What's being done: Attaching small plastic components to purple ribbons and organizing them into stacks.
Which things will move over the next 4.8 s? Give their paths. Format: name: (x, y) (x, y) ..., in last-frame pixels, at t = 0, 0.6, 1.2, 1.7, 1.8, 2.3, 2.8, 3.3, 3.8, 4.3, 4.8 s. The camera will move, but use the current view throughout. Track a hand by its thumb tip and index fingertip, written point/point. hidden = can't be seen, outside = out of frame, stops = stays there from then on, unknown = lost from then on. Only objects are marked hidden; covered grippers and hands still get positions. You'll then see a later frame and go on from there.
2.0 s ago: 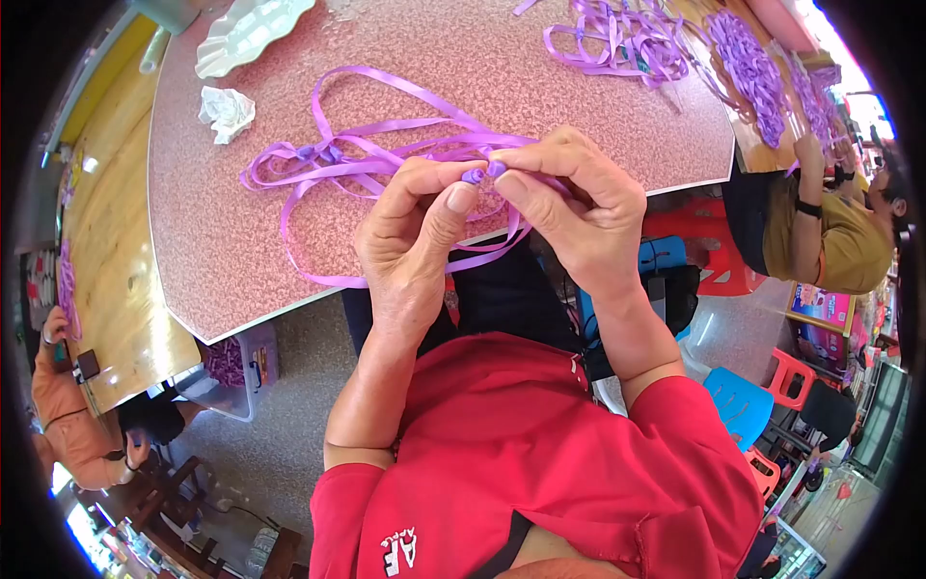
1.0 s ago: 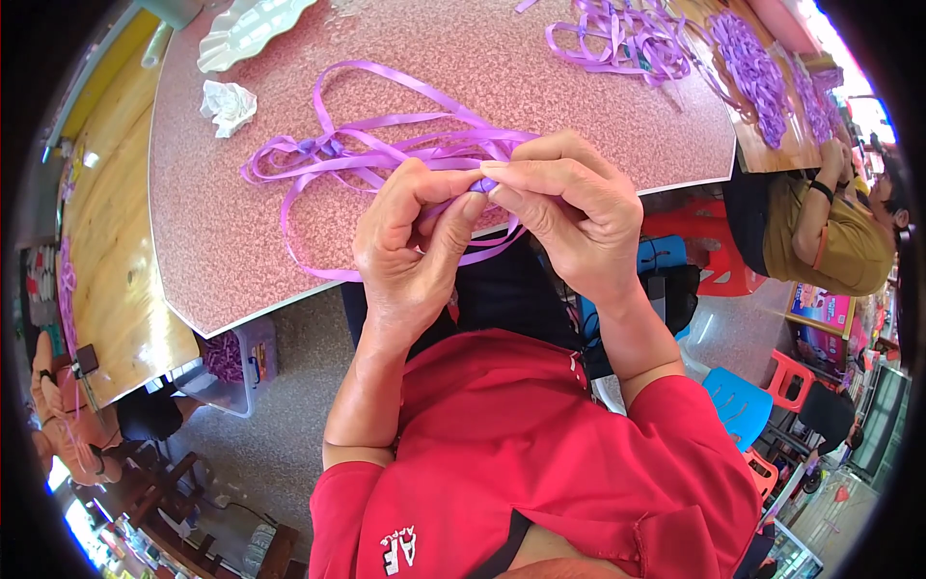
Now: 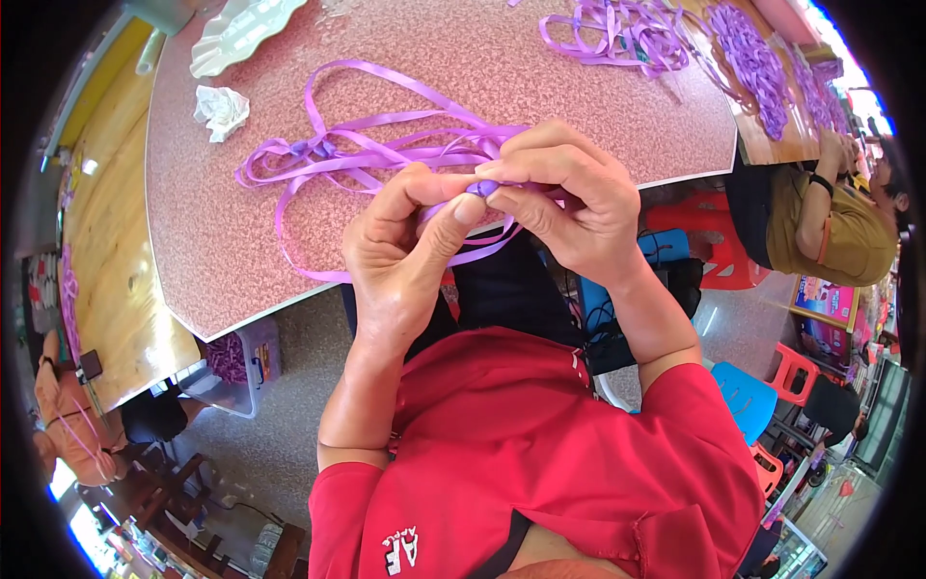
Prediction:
purple ribbon with plastic clasp: (483, 188) (494, 204) (503, 213) (492, 225) (492, 229) (478, 215) (468, 226) (472, 231) (462, 220) (474, 184) (476, 187)
left hand: (470, 204)/(469, 188) (485, 218)/(479, 207) (495, 228)/(500, 218) (468, 218)/(484, 215) (468, 221)/(491, 225) (488, 213)/(465, 204) (468, 231)/(461, 216) (491, 236)/(459, 224) (458, 236)/(437, 224) (463, 197)/(456, 185) (456, 170)/(463, 196)
right hand: (491, 203)/(491, 174) (508, 216)/(510, 190) (502, 216)/(515, 191) (499, 233)/(506, 210) (499, 241)/(506, 220) (494, 229)/(498, 214) (484, 239)/(477, 207) (499, 234)/(490, 218) (477, 220)/(477, 251) (500, 203)/(508, 184) (497, 216)/(503, 181)

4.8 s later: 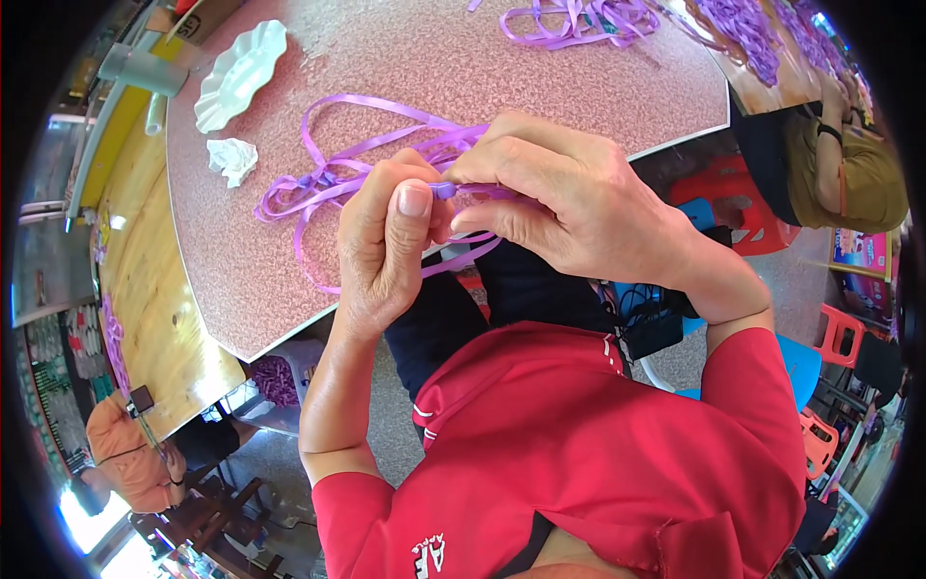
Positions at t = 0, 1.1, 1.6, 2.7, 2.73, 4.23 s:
left hand: (421, 178)/(442, 199) (453, 181)/(442, 194) (422, 179)/(431, 173) (475, 198)/(447, 206) (471, 197)/(445, 204) (452, 214)/(445, 198)
right hand: (469, 212)/(464, 180) (463, 215)/(463, 186) (459, 194)/(462, 173) (470, 202)/(472, 218) (467, 200)/(471, 224) (483, 216)/(469, 189)

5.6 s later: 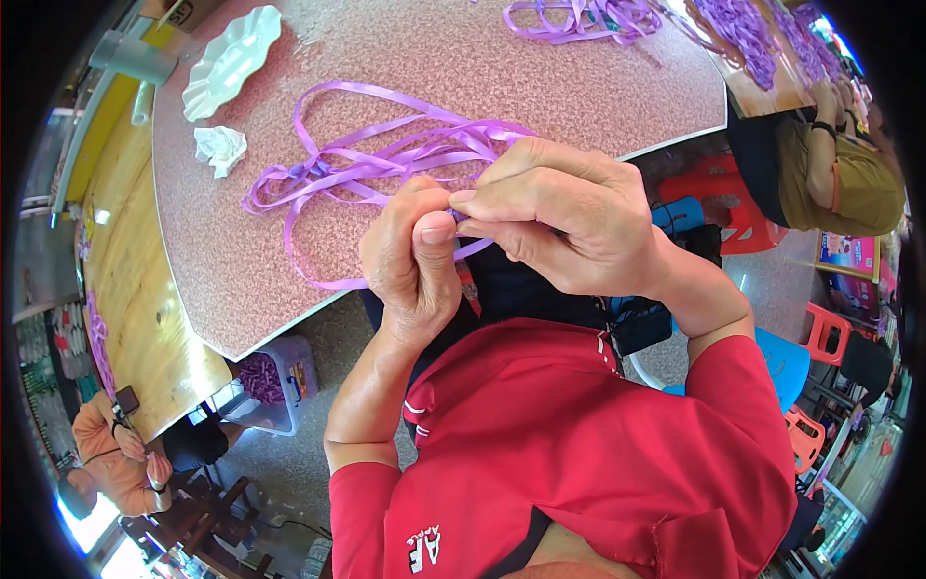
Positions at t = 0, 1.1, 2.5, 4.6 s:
purple ribbon with plastic clasp: (456, 214) (466, 184) (479, 134) (463, 49)
left hand: (437, 226)/(453, 198) (445, 190)/(455, 183) unknown
right hand: (478, 220)/(464, 203) (482, 202)/(476, 171) (490, 126)/(482, 113) outside

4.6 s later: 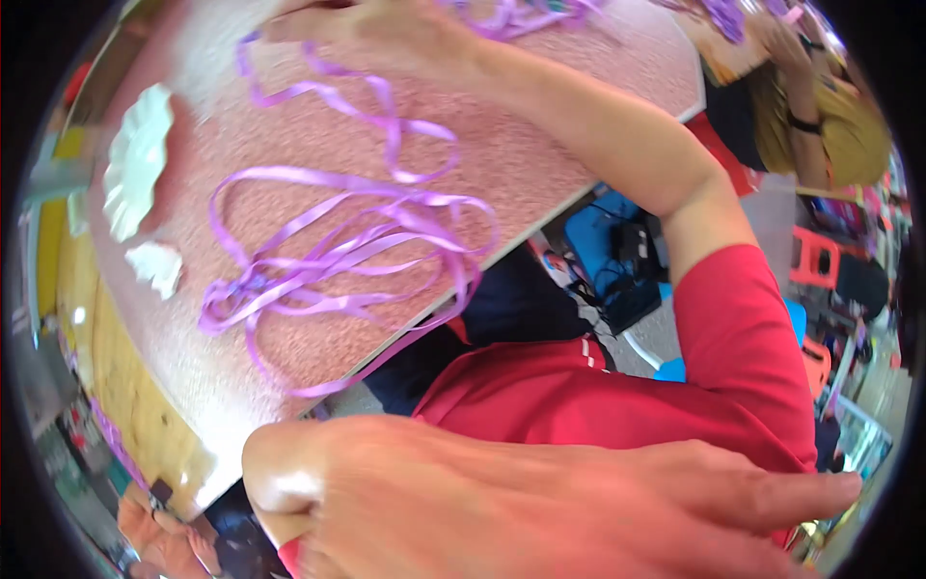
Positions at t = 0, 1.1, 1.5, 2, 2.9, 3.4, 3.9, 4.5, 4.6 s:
purple ribbon with plastic clasp: (354, 104) (289, 130) (293, 132) (273, 141) (259, 130) (265, 126) (259, 131) (268, 135) (266, 139)
left hand: (245, 556)/(280, 538) (242, 129)/(247, 116) (250, 132)/(253, 120) (255, 135)/(228, 141) (266, 142)/(249, 129) (266, 140)/(261, 126) (256, 142)/(249, 130) (255, 141)/(271, 154) (253, 141)/(272, 155)
right hand: (239, 45)/(245, 53) (272, 109)/(253, 99) (272, 110)/(250, 99) (262, 120)/(254, 118) (273, 125)/(263, 120) (282, 121)/(270, 116) (283, 128)/(258, 110) (286, 134)/(263, 117) (286, 137)/(261, 121)

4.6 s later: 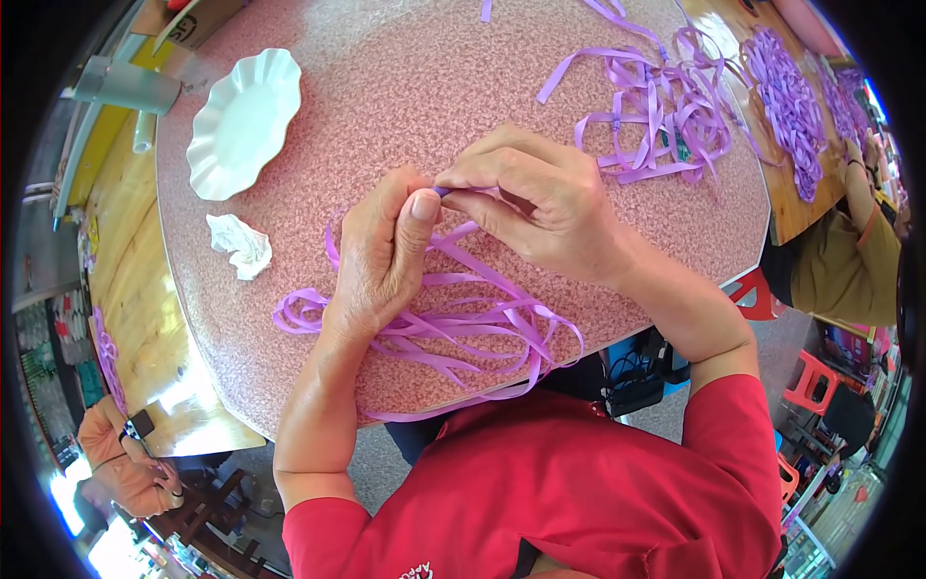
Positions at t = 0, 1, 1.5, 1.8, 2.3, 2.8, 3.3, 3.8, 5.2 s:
purple ribbon with plastic clasp: (443, 191) (432, 226) (434, 207) (436, 196) (435, 201) (441, 215) (440, 205) (456, 220) (418, 260)
bundle of purple ribbon loops: (441, 327) (441, 327) (441, 327) (441, 327) (441, 327) (441, 327) (441, 327) (441, 327) (387, 287)
left hand: (433, 190)/(433, 201) (427, 224)/(430, 218) (415, 202)/(433, 208) (404, 190)/(438, 201) (416, 207)/(424, 205) (432, 210)/(434, 220) (421, 191)/(446, 207) (423, 210)/(436, 210) (341, 271)/(340, 248)
right hand: (462, 199)/(451, 177) (455, 232)/(452, 213) (452, 219)/(451, 208) (456, 206)/(456, 185) (456, 211)/(449, 184) (455, 227)/(455, 211) (454, 215)/(452, 198) (480, 193)/(461, 166) (468, 159)/(459, 150)

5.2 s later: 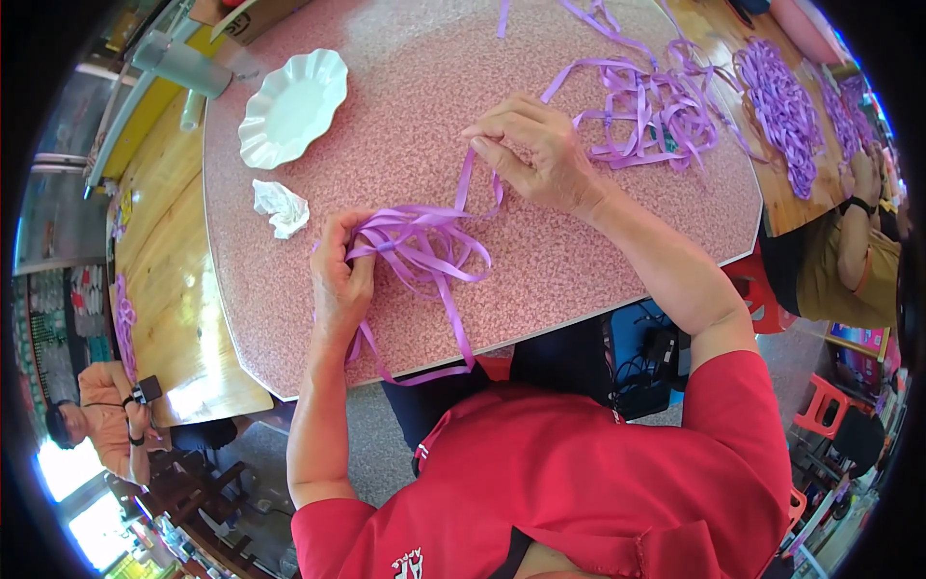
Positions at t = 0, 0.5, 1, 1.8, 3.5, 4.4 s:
purple ribbon with plastic clasp: (434, 232) (411, 241) hidden hidden hidden hidden
bundle of purple ribbon loops: (405, 249) (380, 266) (133, 288) (139, 274) stops
single purple ribbon strand: (590, 20) (590, 20) (590, 20) (590, 20) (437, 76) (492, 130)
left hand: (366, 236)/(367, 215) (342, 255)/(357, 240) (116, 301)/(104, 280) (320, 135)/(300, 124) (428, 107)/(429, 93) (440, 128)/(449, 154)
right hand: (480, 140)/(472, 132) (484, 144)/(477, 136) (488, 135)/(482, 128) (478, 129)/(485, 125) (454, 80)/(459, 76) (473, 147)/(465, 133)

